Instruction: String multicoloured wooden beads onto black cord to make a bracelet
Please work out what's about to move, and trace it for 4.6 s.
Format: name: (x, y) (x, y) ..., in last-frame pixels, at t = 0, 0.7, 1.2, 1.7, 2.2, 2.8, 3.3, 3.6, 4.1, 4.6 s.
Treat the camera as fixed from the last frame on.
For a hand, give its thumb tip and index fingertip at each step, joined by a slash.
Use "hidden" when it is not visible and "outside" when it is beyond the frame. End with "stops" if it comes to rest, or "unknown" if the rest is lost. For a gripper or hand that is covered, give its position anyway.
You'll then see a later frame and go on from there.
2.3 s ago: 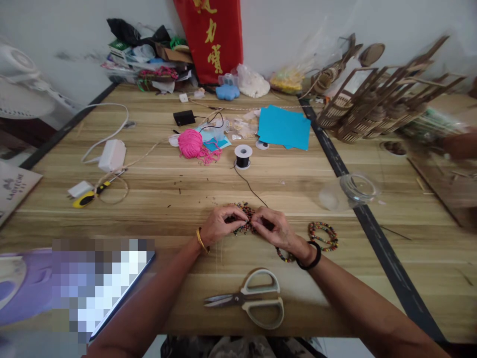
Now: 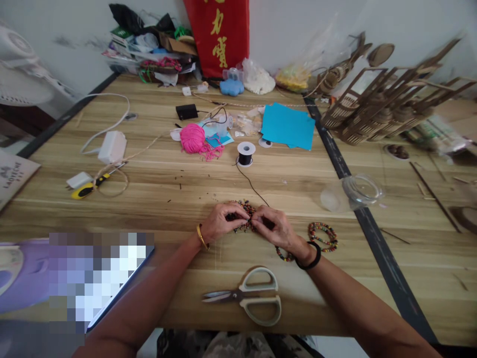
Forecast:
left hand: (249, 222)/(249, 221) (249, 223)/(249, 221) (251, 227)/(247, 225) (251, 224)/(248, 225) (250, 223)/(247, 224) (249, 221)/(247, 223) (250, 225)/(247, 225) (250, 232)/(249, 234) (246, 235)/(248, 233) (246, 234)/(246, 231)
right hand: (253, 222)/(253, 225) (251, 225)/(252, 224) (249, 231)/(252, 223) (252, 236)/(257, 232) (251, 226)/(251, 226) (252, 225)/(250, 225) (255, 218)/(254, 217) stops

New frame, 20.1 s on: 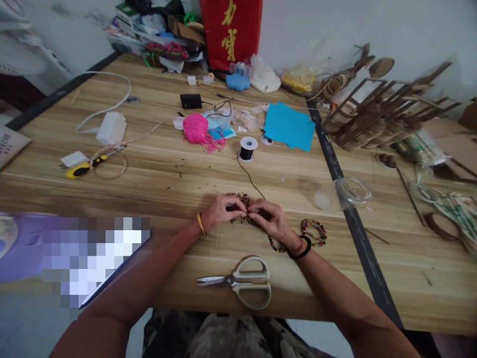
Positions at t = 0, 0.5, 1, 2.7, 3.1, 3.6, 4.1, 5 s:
black cord strung with multicoloured beads: (274, 248) (275, 247) (275, 244) (261, 238) (236, 235) (229, 237) (232, 245) (247, 247)
left hand: (246, 214)/(245, 214) (246, 211)/(244, 212) (247, 213)/(243, 213) (244, 223)/(240, 222) (215, 231)/(212, 228) (180, 234)/(183, 231) (194, 234)/(199, 230) (254, 233)/(268, 234)
right hand: (249, 216)/(248, 213) (252, 219)/(256, 225) (271, 202)/(266, 217) (269, 215)/(265, 217) (267, 216)/(264, 221) (267, 217)/(264, 223) (262, 225)/(260, 229) (260, 230)/(259, 233)

